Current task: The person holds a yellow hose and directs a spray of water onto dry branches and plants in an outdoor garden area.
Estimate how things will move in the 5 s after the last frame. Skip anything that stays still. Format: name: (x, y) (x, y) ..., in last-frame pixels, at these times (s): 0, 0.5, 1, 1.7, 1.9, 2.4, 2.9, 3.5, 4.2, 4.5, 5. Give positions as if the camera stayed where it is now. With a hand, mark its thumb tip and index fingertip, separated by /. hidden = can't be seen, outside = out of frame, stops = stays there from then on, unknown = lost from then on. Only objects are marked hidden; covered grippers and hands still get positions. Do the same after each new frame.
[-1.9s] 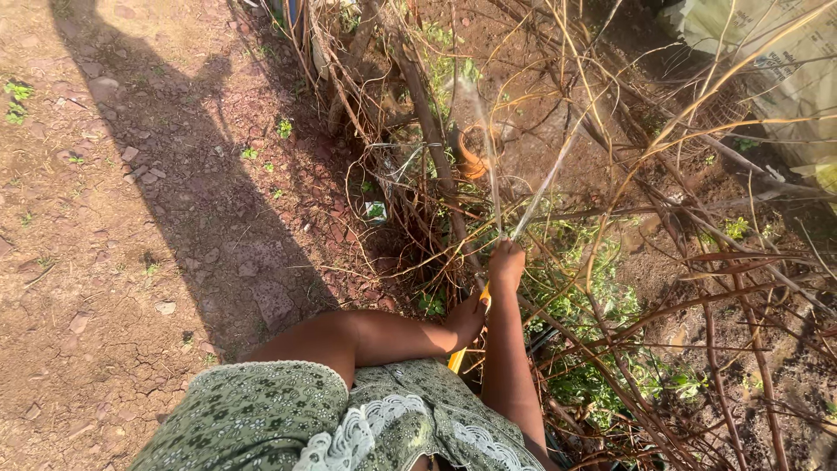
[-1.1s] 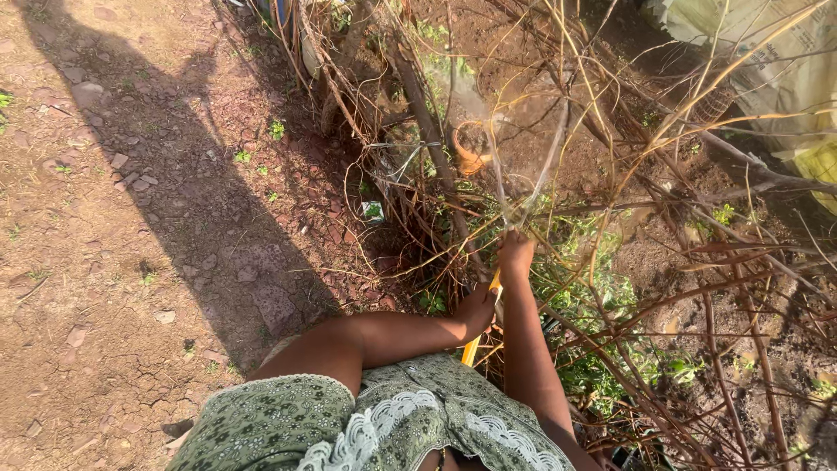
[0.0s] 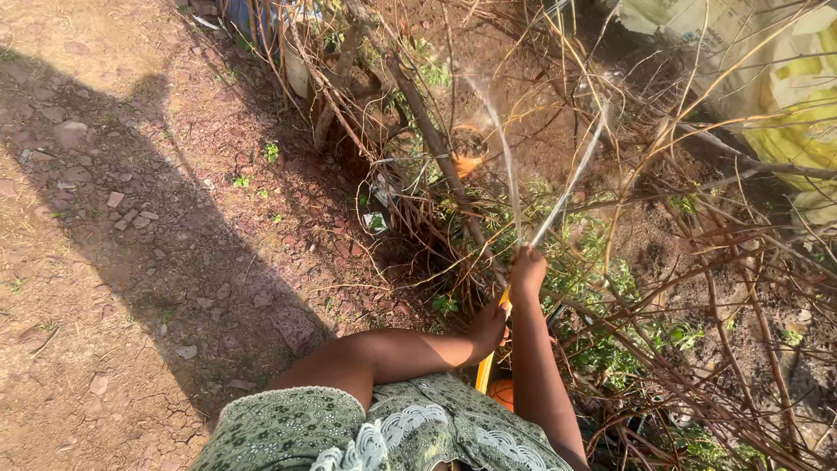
yellow garden hose: (502, 306) (492, 295) (480, 288) (477, 283) (478, 281) (492, 255) (502, 187) (451, 274) (438, 290) stops
left hand: (506, 305)/(513, 305) (496, 294)/(501, 300) (483, 288)/(491, 292) (479, 284)/(485, 292) (480, 283)/(486, 284) (492, 248)/(499, 259) (503, 146)/(511, 159) (454, 270)/(459, 284) (437, 289)/(440, 304) stops
right hand: (526, 245)/(513, 251) (505, 231)/(495, 242) (490, 225)/(482, 237) (486, 222)/(476, 234) (487, 220)/(477, 234) (492, 186)/(486, 197) (495, 107)/(502, 110) (462, 219)/(455, 227) (457, 239)/(445, 248) (457, 242)/(443, 248) (445, 241)/(437, 247)

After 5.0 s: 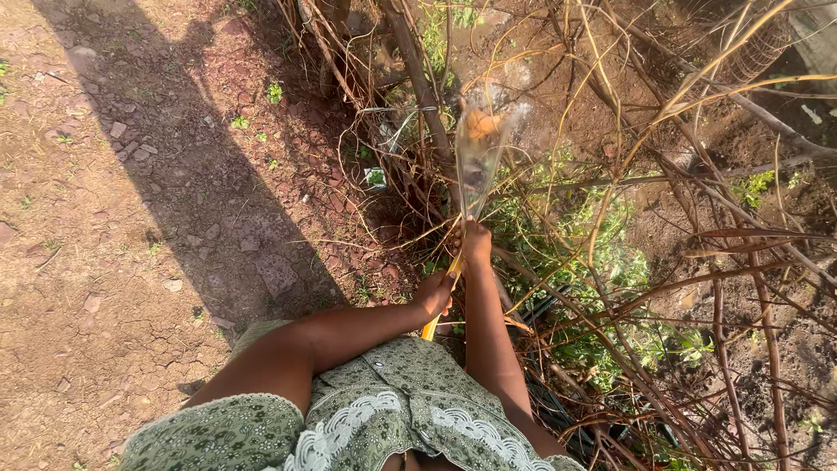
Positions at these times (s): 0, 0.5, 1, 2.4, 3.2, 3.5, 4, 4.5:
yellow garden hose: (452, 272) (458, 275) (472, 289) (477, 276) (481, 261) (478, 256) (473, 255) (478, 243)
left hand: (454, 274)/(454, 288) (457, 277)/(458, 290) (476, 285)/(473, 299) (483, 274)/(483, 286) (483, 259)/(487, 259) (480, 254)/(482, 260) (475, 250)/(479, 260) (485, 221)/(492, 234)
right hand: (468, 221)/(459, 226) (475, 224)/(464, 230) (511, 243)/(499, 245) (513, 224)/(500, 228) (513, 204)/(499, 211) (510, 199)/(499, 205) (504, 192)/(489, 199) (512, 156)/(500, 167)

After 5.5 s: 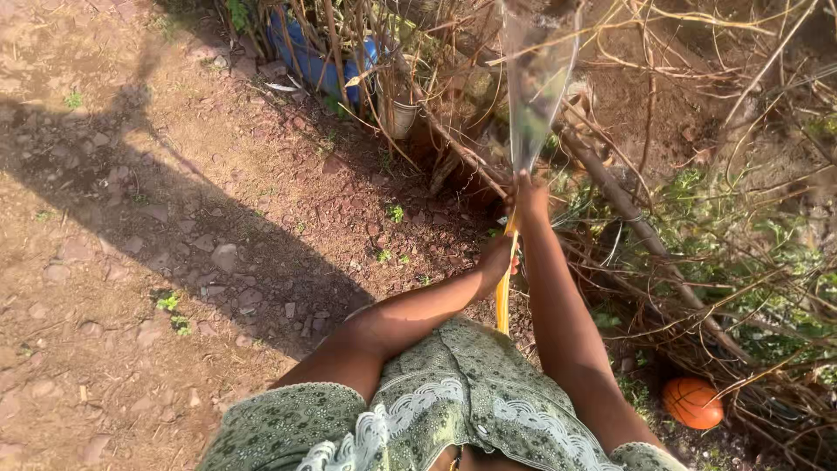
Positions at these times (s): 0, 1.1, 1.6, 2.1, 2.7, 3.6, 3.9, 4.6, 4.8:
yellow garden hose: (507, 249) (498, 253) (501, 258) (503, 257) (495, 284) (494, 277) (500, 277) (502, 273) (499, 261)
left hand: (513, 237)/(518, 247) (501, 254)/(508, 264) (502, 252)/(512, 265) (505, 254)/(514, 262) (506, 258)/(507, 271) (498, 257)/(501, 269) (507, 258)/(510, 270) (506, 259)/(509, 267) (503, 250)/(507, 259)
right hand: (524, 171)/(513, 182) (501, 195)/(492, 206) (503, 197)/(495, 207) (512, 196)/(500, 207) (536, 208)/(521, 217) (518, 202)/(506, 212) (544, 215)/(529, 221) (535, 208)/(521, 215) (523, 194)/(510, 205)

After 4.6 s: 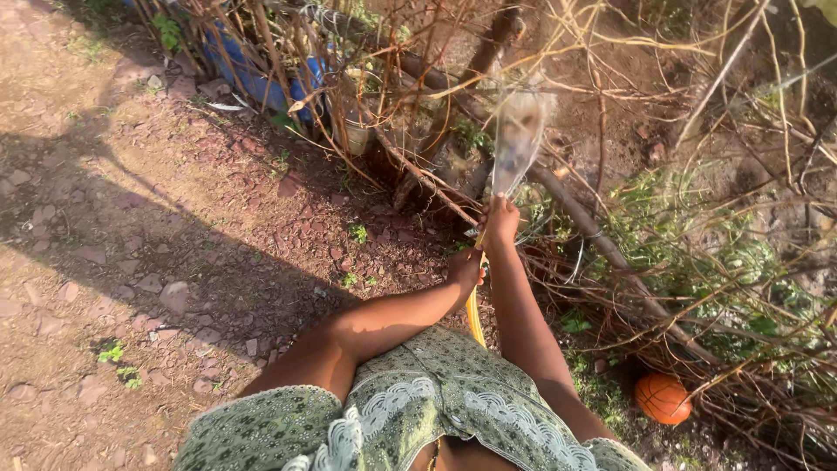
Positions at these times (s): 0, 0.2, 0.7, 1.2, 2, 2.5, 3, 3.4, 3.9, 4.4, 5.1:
yellow garden hose: (479, 262) (474, 250) (468, 243) (469, 270) (472, 269) (475, 274) (479, 274) (481, 270) (480, 272) (478, 270) (470, 255)
left hand: (480, 247)/(485, 255) (476, 239)/(482, 247) (464, 235)/(475, 238) (468, 250)/(476, 262) (475, 256)/(479, 268) (481, 255)/(484, 265) (484, 251)/(488, 263) (483, 253)/(488, 259) (483, 255)/(485, 267) (485, 254)/(486, 260) (474, 244)/(481, 253)
right hand: (501, 193)/(488, 202) (487, 181)/(476, 193) (466, 177)/(460, 190) (483, 195)/(474, 206) (502, 207)/(488, 213) (515, 209)/(500, 213) (516, 203)/(501, 210) (508, 201)/(498, 211) (510, 205)/(500, 214) (508, 204)/(500, 214) (486, 190)/(481, 203)

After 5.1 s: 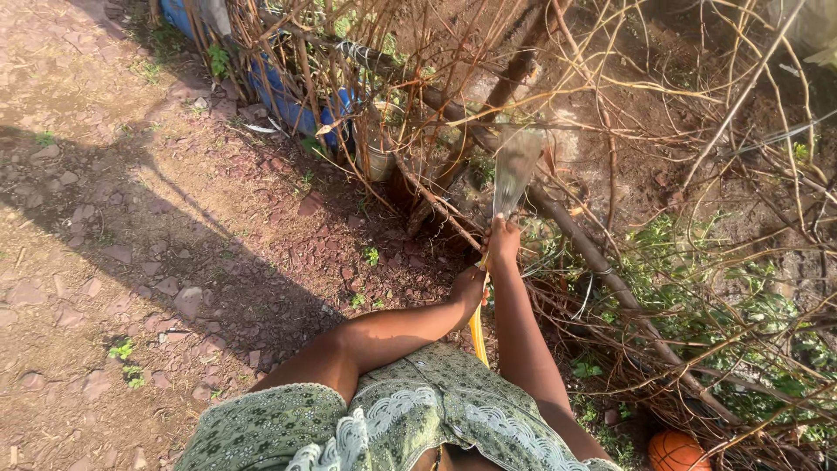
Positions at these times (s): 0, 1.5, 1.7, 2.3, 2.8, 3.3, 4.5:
yellow garden hose: (480, 277) (476, 266) (475, 265) (468, 256) (467, 254) (461, 244) (462, 259)
left hand: (485, 267)/(490, 277) (480, 256)/(486, 261) (475, 253)/(482, 259) (468, 248)/(477, 254) (464, 240)/(475, 250) (460, 238)/(470, 246) (463, 250)/(470, 264)
right hand: (499, 215)/(493, 227) (480, 199)/(474, 212) (477, 200)/(471, 213) (470, 192)/(464, 204) (463, 183)/(458, 200) (457, 178)/(452, 194) (471, 197)/(466, 209)

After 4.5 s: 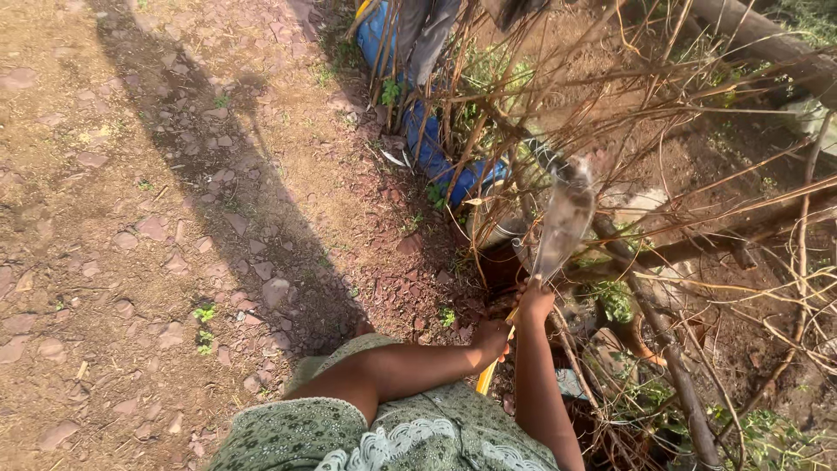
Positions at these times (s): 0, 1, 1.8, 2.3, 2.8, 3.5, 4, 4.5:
yellow garden hose: (506, 330) (499, 309) (497, 304) (498, 297) (503, 295) (523, 291) (526, 310) (530, 306)
left hand: (511, 321)/(512, 338) (500, 300)/(505, 313) (501, 292)/(508, 301) (501, 290)/(507, 300) (506, 285)/(511, 298) (525, 281)/(529, 292) (532, 289)/(533, 300) (533, 295)/(534, 305)
right hand: (538, 274)/(528, 284) (517, 251)/(507, 262) (521, 238)/(511, 250) (524, 239)/(512, 251) (525, 234)/(515, 248) (548, 224)/(530, 226) (552, 230)/(534, 236) (551, 239)/(542, 241)

